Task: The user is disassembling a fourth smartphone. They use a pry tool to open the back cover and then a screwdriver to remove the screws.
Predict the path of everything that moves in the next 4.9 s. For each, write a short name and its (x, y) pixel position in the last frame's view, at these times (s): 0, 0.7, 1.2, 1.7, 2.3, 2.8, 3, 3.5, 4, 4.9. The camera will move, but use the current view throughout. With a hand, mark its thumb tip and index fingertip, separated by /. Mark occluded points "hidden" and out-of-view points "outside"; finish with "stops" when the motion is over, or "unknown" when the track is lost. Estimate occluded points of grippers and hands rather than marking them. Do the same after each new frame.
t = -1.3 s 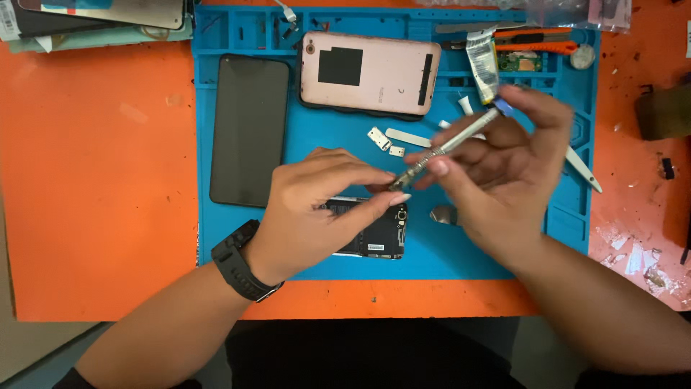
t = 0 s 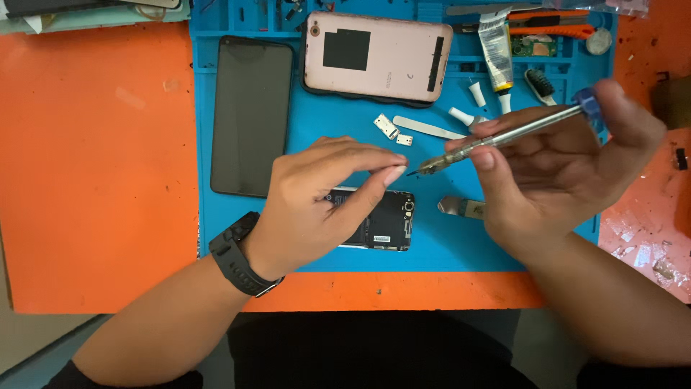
silver precision screwdriver with blue cap: (502, 137) (508, 174) (488, 172) (419, 173) (410, 181) (401, 193) (402, 193) (400, 188) (390, 194) (465, 149)
left hand: (396, 176)/(404, 163) (406, 200)/(403, 185) (405, 232)/(392, 167) (364, 247)/(367, 207) (360, 257)/(365, 211) (360, 259)/(365, 211) (362, 257)/(361, 213) (365, 251)/(369, 211) (373, 246)/(369, 214) (400, 193)/(405, 176)
right hand: (482, 145)/(598, 96) (481, 176)/(616, 166) (462, 183)/(570, 161) (408, 185)/(458, 151) (402, 200)/(433, 168) (399, 209)/(413, 191) (395, 210)/(413, 187) (400, 206)/(415, 179) (386, 211)/(394, 189) (427, 165)/(524, 116)

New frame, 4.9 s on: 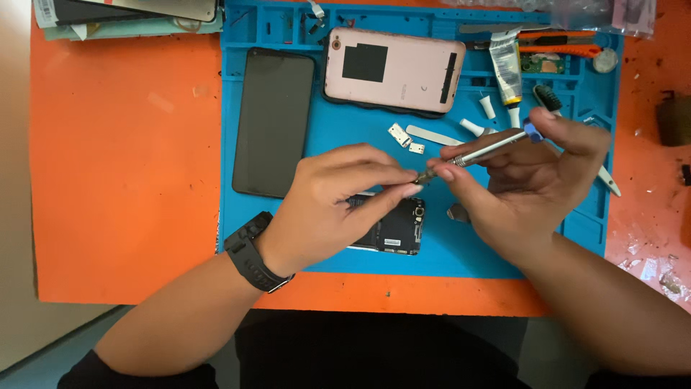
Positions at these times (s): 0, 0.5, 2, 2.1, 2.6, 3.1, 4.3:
silver precision screwdriver with blue cap: (477, 155) (491, 153) (529, 208) (535, 202) (521, 197) (540, 191) (474, 186)
left hand: (414, 194)/(419, 179) (415, 208)/(409, 197) (412, 204)/(414, 198) (414, 202)/(415, 191) (414, 203)/(417, 189) (400, 251)/(407, 208) (404, 256)/(408, 206)
right hand: (439, 169)/(533, 124) (456, 163)/(557, 115) (486, 211)/(636, 214) (487, 200)/(656, 199) (493, 196)/(619, 192) (509, 194)/(626, 186) (458, 195)/(515, 166)

